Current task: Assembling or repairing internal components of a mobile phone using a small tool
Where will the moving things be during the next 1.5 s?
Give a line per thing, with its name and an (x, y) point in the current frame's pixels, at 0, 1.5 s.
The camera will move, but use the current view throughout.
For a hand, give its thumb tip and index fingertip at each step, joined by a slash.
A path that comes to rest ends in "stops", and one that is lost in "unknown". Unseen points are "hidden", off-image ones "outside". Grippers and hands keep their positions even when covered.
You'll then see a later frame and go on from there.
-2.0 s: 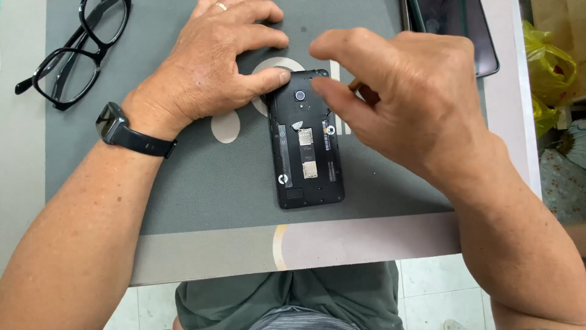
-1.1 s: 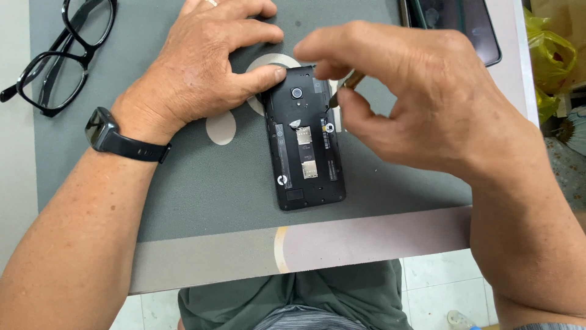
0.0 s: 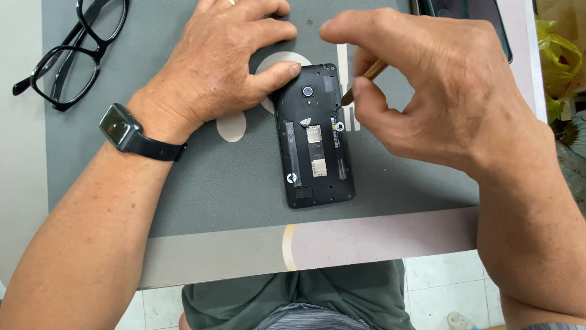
right hand: (378, 77)/(331, 39) (362, 65)/(341, 37)

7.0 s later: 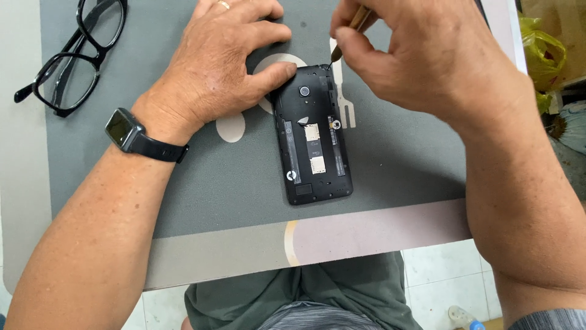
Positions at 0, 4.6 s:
right hand: (347, 25)/(354, 29) (358, 2)/(392, 33)

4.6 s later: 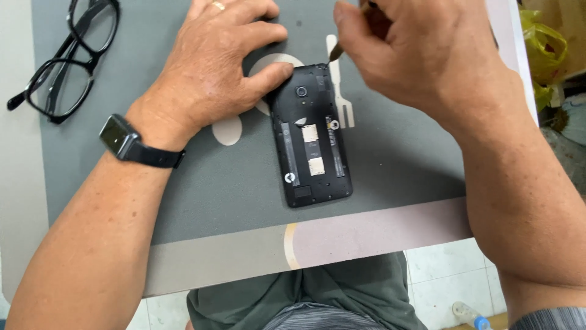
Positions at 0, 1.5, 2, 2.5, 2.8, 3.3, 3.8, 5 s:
small brass-colored screwdriver: (361, 13) (359, 13) (365, 4) (352, 22) (351, 20) (349, 22) (349, 27) (338, 17)
left hand: (286, 61)/(279, 49) (288, 70)/(283, 44) (287, 69)/(278, 32) (289, 67)/(270, 31) (290, 74)/(274, 31) (291, 74)/(275, 33) (289, 73)/(276, 35) (260, 72)/(268, 45)
right hand: outside/(389, 30) (359, 19)/outside outside (342, 16)/(312, 7) (342, 15)/outside (346, 26)/outside (345, 26)/outside (342, 25)/outside

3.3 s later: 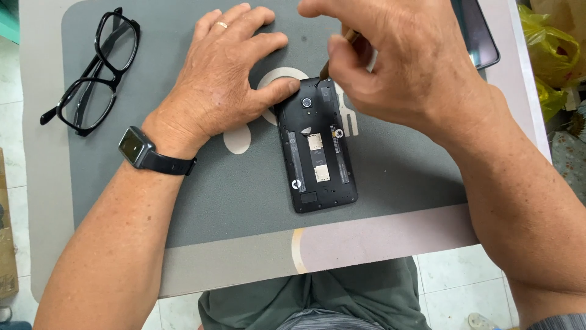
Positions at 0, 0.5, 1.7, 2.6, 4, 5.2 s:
small brass-colored screwdriver: (350, 39) (350, 42) (338, 34) stops
left hand: (296, 86)/(281, 48) (294, 86)/(281, 50) (267, 85)/(275, 59) (267, 87)/(274, 59) (268, 86)/(277, 50) (269, 83)/(274, 65)
right hand: (347, 41)/(309, 15) (346, 42)/(307, 15) (343, 41)/(300, 16) (341, 34)/(301, 8) (330, 24)/(308, 15) (329, 24)/(307, 20)

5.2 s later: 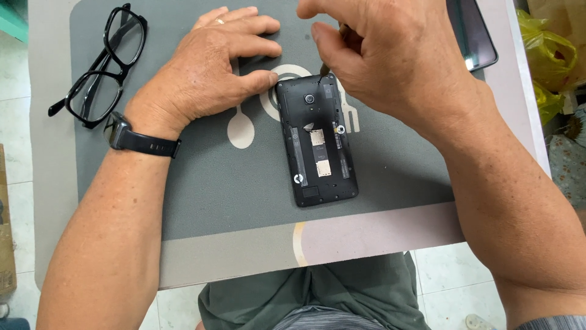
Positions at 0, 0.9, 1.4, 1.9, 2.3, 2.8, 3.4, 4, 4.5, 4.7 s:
small brass-colored screwdriver: (344, 31) (320, 38) (315, 37) (299, 19) (298, 30) (295, 26) (297, 28) stops
left hand: (272, 80)/(278, 62) (274, 91)/(279, 65) stops
right hand: (333, 22)/(312, 18) (304, 34)/(284, 21) (310, 39)/(275, 15) (299, 25)/(259, 5) (278, 19)/(261, 18) (296, 21)/(260, 13) (307, 36)/(312, 38) (305, 22)/(316, 34) (303, 32)/(309, 39) (308, 38)/(312, 42)

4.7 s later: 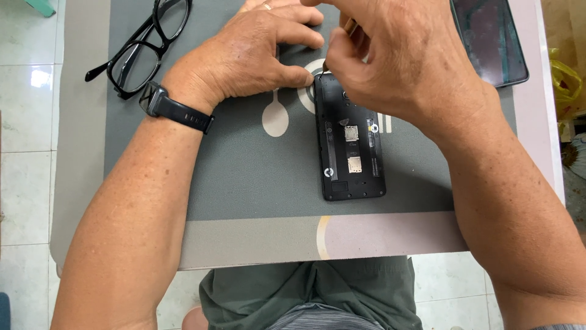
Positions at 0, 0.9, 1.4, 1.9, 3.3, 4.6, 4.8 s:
right hand: (357, 34)/(363, 38) (348, 23)/(351, 27) (350, 27)/(357, 34) (353, 19)/(372, 35) (348, 12)/(375, 36) (351, 30)/(363, 42) (351, 21)/(369, 37)

